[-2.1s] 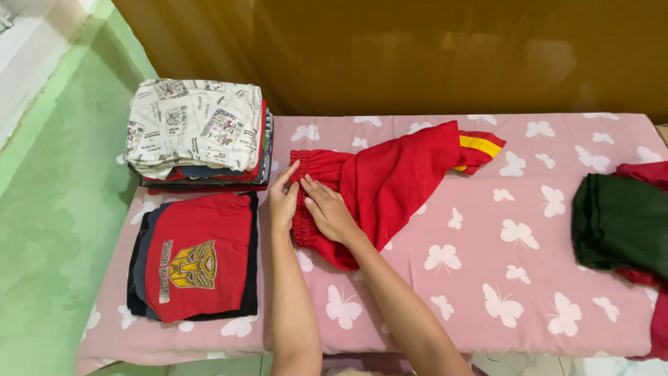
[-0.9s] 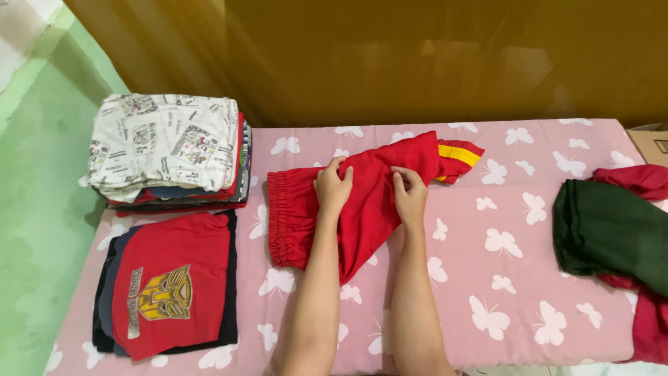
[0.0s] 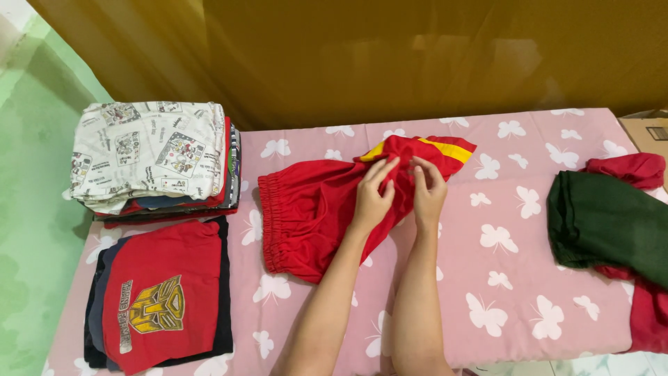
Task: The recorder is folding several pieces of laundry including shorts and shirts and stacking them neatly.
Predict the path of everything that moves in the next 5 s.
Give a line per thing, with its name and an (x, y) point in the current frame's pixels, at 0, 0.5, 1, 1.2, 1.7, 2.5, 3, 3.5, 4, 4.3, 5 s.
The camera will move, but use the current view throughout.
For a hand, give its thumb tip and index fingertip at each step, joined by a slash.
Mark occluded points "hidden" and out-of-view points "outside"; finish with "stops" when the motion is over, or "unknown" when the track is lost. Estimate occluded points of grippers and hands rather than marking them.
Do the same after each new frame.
red shorts with yellow stripes: (350, 201) (355, 200) (359, 203) (358, 203) (367, 211) (390, 220) (389, 221) (383, 221) stops
left hand: (391, 180)/(396, 157) (416, 209)/(435, 192) (414, 193)/(414, 171) (432, 203)/(424, 164) (458, 220)/(460, 200) (481, 250)/(475, 223) (484, 266)/(478, 240) (438, 198)/(430, 188) (357, 174)/(346, 161) (346, 173)/(332, 159) (352, 172)/(348, 162)
right hand: (418, 167)/(414, 158) (432, 178)/(434, 168) (434, 192)/(437, 186) (439, 214)/(438, 206) (467, 199)/(459, 189) (529, 221)/(521, 222) (530, 229)/(518, 238) (477, 182)/(478, 176) (384, 169)/(382, 164) (378, 173)/(374, 168) (378, 175)/(374, 169)

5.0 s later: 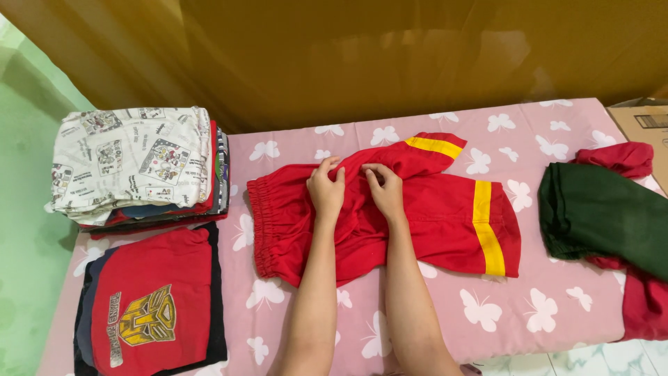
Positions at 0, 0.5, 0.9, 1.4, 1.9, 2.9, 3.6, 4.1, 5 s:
red shorts with yellow stripes: (371, 214) (376, 214) (376, 218) (375, 218) (378, 217) (384, 219) stops
left hand: (342, 168)/(338, 159) (369, 181)/(375, 165) (379, 204)/(390, 192) (368, 179)/(372, 172) (373, 176)/(362, 153) (399, 174)/(402, 161) (415, 178)/(421, 159) (431, 196)/(439, 184) (430, 219)/(434, 208)
right hand: (368, 170)/(364, 164) (397, 159)/(392, 153) (390, 167)/(396, 154) (392, 170)/(397, 155) (399, 169)/(404, 151) (404, 190)/(407, 164) (431, 172)/(427, 162) (453, 168)/(449, 159) (429, 169)/(422, 166)

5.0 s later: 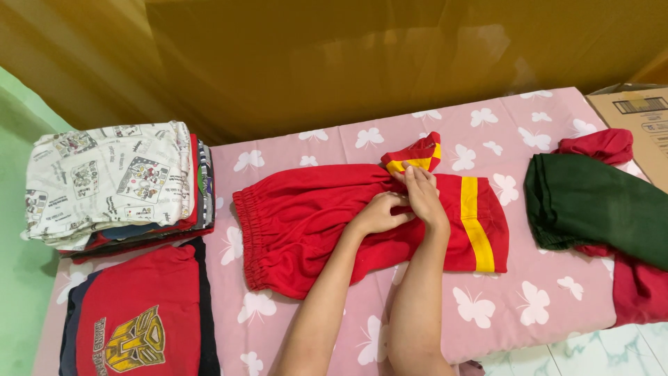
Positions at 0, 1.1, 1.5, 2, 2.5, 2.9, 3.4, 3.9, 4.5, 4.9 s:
left hand: (413, 216)/(416, 205) (421, 215)/(430, 209) (418, 223)/(427, 214) (417, 227)/(424, 222) (414, 226)/(418, 221) (411, 224)/(415, 221) (415, 217)/(417, 214) (431, 244)/(438, 237) (444, 264)/(457, 251) (431, 254)/(432, 244)
right hand: (409, 167)/(402, 164) (473, 177)/(476, 185) (490, 196)/(522, 178) (484, 212)/(490, 183) (479, 198)/(474, 186) (469, 211)/(478, 173) (470, 203)/(476, 164) (497, 220)/(496, 183) (503, 238)/(487, 213) (493, 217)/(500, 221)

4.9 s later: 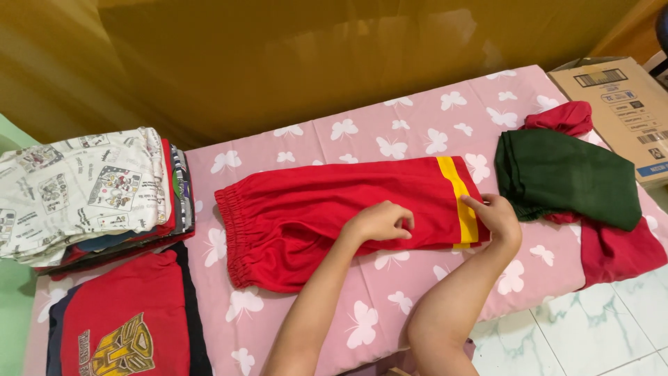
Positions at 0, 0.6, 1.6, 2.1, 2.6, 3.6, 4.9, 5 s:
red shorts with yellow stripes: (350, 212) (344, 212) (368, 210) (366, 204) stops
left hand: (408, 237)/(408, 228) (389, 230)/(386, 214) (342, 222)/(337, 207) (303, 235)/(289, 218) (282, 223)/(277, 211) (271, 261)/(273, 247) (232, 206)/(251, 222) (228, 204)/(249, 210)
right hand: (465, 196)/(473, 200) (461, 178)/(468, 175) (430, 159)/(432, 153) (312, 231)/(316, 206) (312, 198)/(312, 193) (328, 242)/(323, 239) (283, 233)/(276, 226) (283, 247)/(278, 236)

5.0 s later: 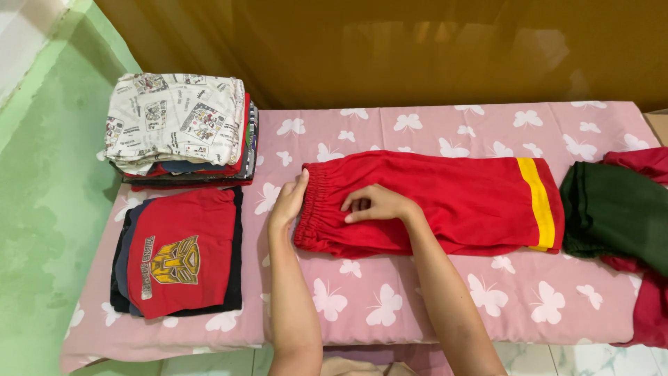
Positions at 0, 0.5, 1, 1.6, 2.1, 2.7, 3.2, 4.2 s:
red shorts with yellow stripes: (428, 205) (426, 202) (415, 203) (414, 202) (414, 202) (414, 208) (408, 204) (371, 202)
left hand: (305, 171)/(319, 182) (317, 184)/(317, 173) (301, 190)/(301, 177) (350, 171)/(349, 160) (431, 208)/(423, 182) (464, 224)/(462, 195) (467, 202)/(465, 187) (393, 174)/(391, 154)
right hand: (348, 222)/(344, 211) (350, 235)/(344, 222) (331, 223)/(326, 217) (407, 166)/(405, 161) (478, 185)/(482, 171) (528, 203)/(545, 202) (508, 192)/(509, 189) (393, 209)/(402, 177)

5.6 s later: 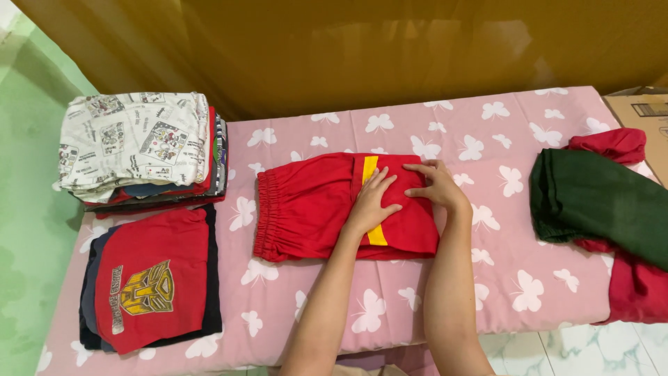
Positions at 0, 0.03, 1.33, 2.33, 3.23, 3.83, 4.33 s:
red shorts with yellow stripes: (348, 207) (347, 207) (390, 201) (361, 201) (340, 202) stops
left hand: (401, 208)/(396, 174) (401, 208)/(395, 174) (427, 205)/(421, 177) (372, 174)/(357, 144) (311, 194)/(315, 165) (312, 199)/(304, 173) (327, 195)/(308, 164)
right hand: (407, 195)/(405, 166) (407, 194)/(406, 166) (462, 188)/(457, 157) (405, 152)/(390, 144) (361, 207)/(353, 163) (335, 216)/(333, 169) (337, 211)/(336, 163)

